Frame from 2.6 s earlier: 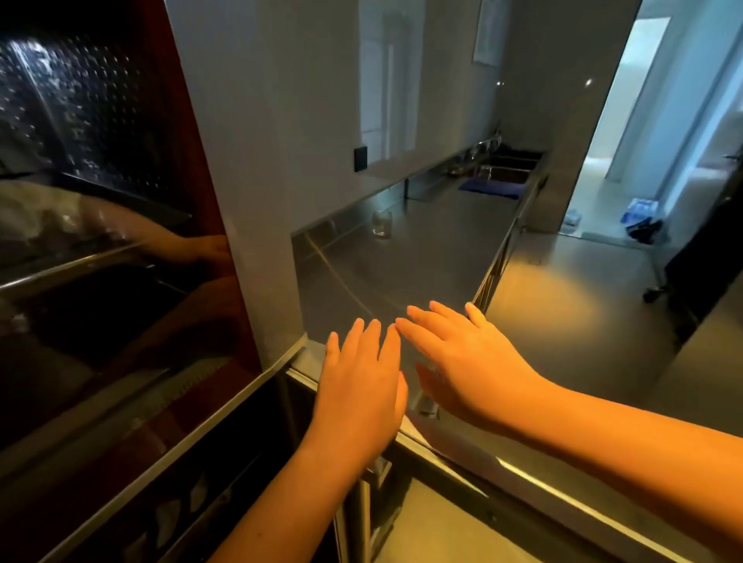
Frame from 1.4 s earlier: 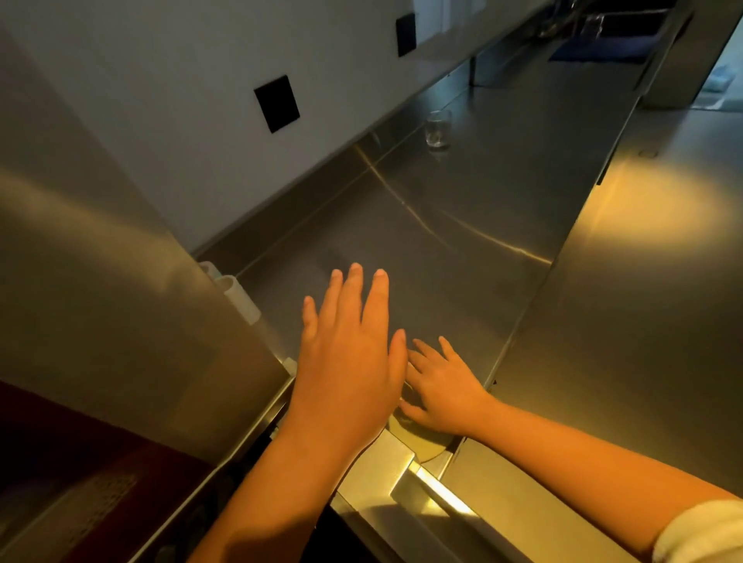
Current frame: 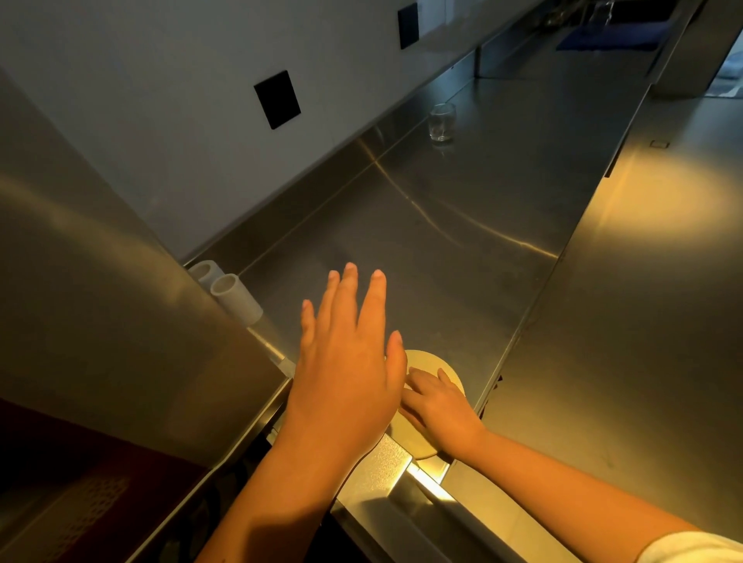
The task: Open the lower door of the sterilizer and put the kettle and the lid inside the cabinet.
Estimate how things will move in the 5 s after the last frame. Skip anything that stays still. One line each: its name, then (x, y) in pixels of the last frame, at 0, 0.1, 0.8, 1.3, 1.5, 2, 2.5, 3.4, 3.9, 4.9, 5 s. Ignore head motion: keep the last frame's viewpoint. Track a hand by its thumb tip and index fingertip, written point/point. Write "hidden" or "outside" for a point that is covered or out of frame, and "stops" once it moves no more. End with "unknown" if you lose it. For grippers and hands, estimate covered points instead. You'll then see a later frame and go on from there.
round white kettle lid: (420, 400) (421, 400) (424, 396) (451, 363) (481, 359) (526, 411) outside hidden hidden hidden outside
left hand: (397, 327)/(376, 252) (395, 318)/(376, 247) (394, 315)/(375, 249) (398, 316)/(381, 249) (419, 330)/(401, 253) (414, 391)/(393, 284) outside/(331, 522) unknown
right hand: (404, 424)/(392, 397) (401, 425)/(388, 394) (402, 414)/(386, 386) (427, 361)/(407, 332) (450, 350)/(428, 314) (480, 344)/(444, 286) (424, 501)/(369, 421) outside outside outside outside

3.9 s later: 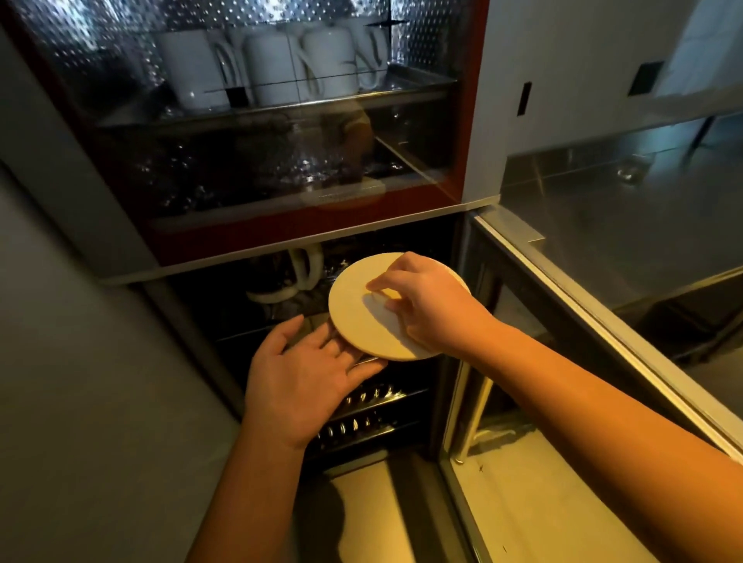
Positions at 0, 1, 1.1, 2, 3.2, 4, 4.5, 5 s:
round white kettle lid: (397, 305) (369, 335) (369, 324) (366, 279) (366, 270) stops
left hand: (320, 310)/(361, 310) (280, 356)/(327, 349) (288, 343)/(329, 337) (311, 297)/(336, 292) (313, 284)/(338, 281) (309, 284)/(335, 277) (324, 284)/(330, 274) (354, 307)/(338, 279)
right hand: (385, 300)/(362, 279) (354, 329)/(337, 309) (353, 317)/(337, 299) (362, 276)/(351, 264) (362, 266)/(354, 257) (357, 266)/(352, 258) (350, 278)/(351, 268) (355, 305)/(354, 278)

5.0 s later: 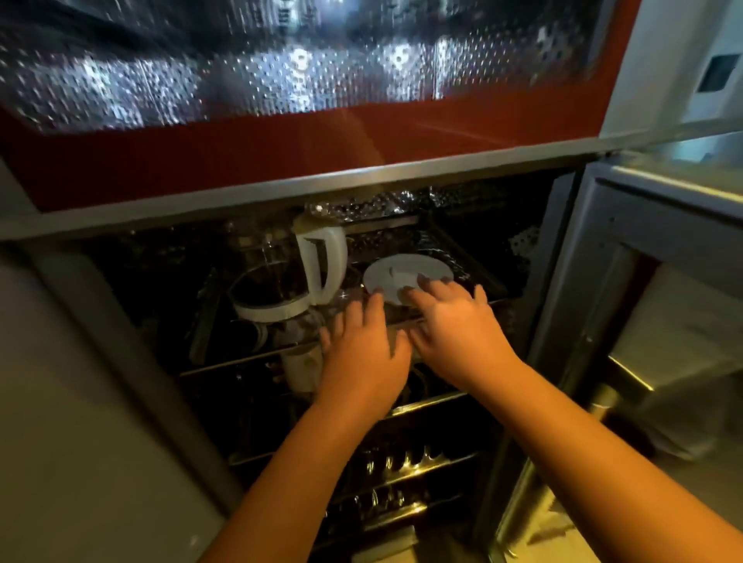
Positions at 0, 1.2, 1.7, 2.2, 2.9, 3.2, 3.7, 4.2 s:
steel-framed glass sterilizer door: (650, 383) (650, 383) (650, 383) (650, 383) outside outside outside outside
right hand: (401, 319)/(399, 279) outside unknown

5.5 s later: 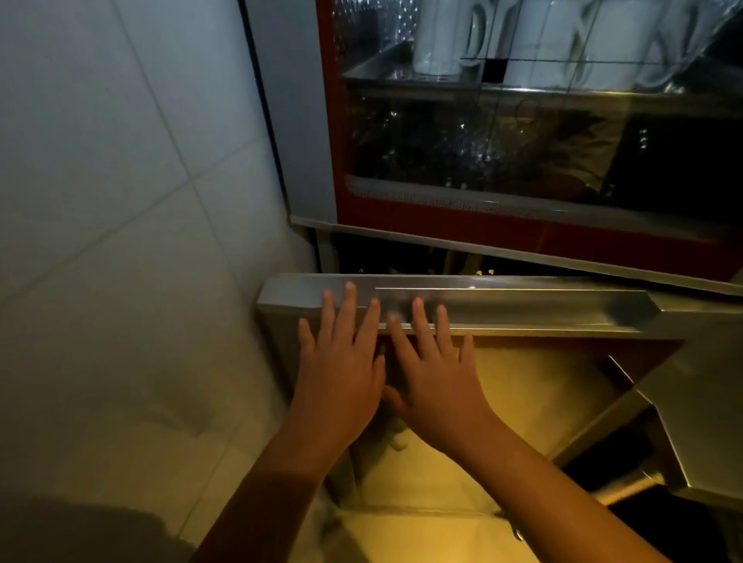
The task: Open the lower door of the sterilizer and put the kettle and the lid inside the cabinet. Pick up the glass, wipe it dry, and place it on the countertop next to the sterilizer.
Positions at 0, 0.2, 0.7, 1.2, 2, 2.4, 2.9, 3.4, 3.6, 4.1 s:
steel-framed glass sterilizer door: (488, 400) (478, 383) (482, 381) (465, 366) (465, 366) (465, 366) (465, 366) (465, 366) hidden hidden
left hand: (384, 340)/(372, 281) (377, 337)/(366, 280) (383, 311)/(377, 257) (400, 322)/(397, 266) (505, 402)/(518, 339) (699, 500)/(717, 425) outside outside outside outside
right hand: (373, 373)/(393, 303) (372, 345)/(391, 280) (376, 309)/(394, 255) (393, 326)/(409, 275) (505, 414)/(548, 356) (682, 497)/outside outside outside outside outside

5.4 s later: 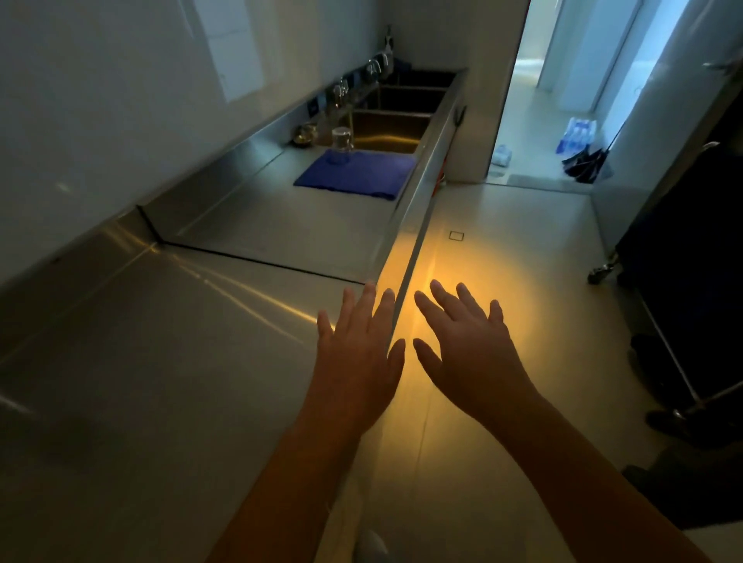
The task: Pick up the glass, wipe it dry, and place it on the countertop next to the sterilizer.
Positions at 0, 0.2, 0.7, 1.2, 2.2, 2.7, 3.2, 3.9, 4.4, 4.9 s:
left hand: (406, 340)/(385, 306) (392, 273)/(375, 252) (422, 221)/(410, 204) (447, 147)/(436, 126) (370, 126)/(358, 111) (349, 129)/(336, 114) (349, 144)/(333, 139) (353, 159)/(331, 147) (358, 145)/(336, 131) (360, 140)/(342, 127)
right hand: (415, 355)/(425, 306) (400, 291)/(410, 248) (429, 225)/(436, 194) (448, 160)/(449, 139) (372, 127)/(363, 109) (355, 130)/(342, 115) (347, 143)/(329, 127) (348, 145)/(329, 130) (361, 143)/(344, 127) (365, 138)/(346, 124)

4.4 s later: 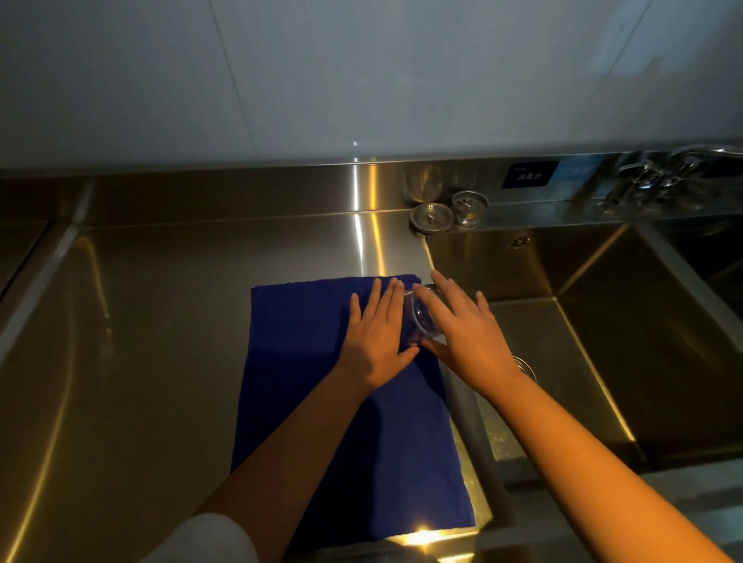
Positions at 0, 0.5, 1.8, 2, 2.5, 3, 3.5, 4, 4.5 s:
clear drinking glass: (424, 313) (426, 317) (328, 328) (282, 328) (192, 343) (165, 365) (149, 380) (157, 379) (166, 380)
left hand: (418, 339)/(400, 276) (436, 335)/(428, 278) (286, 366)/(295, 301) (236, 373)/(252, 301) (167, 384)/(136, 282) (148, 401)/(126, 318) (124, 425)/(107, 343) (135, 425)/(98, 346) (48, 372)/(115, 361)
right hand: (420, 345)/(417, 286) (456, 339)/(440, 282) (328, 361)/(336, 305) (264, 355)/(276, 292) (171, 376)/(202, 307) (113, 415)/(155, 337) (81, 430)/(143, 355) (96, 435)/(162, 351) (120, 424)/(177, 339)

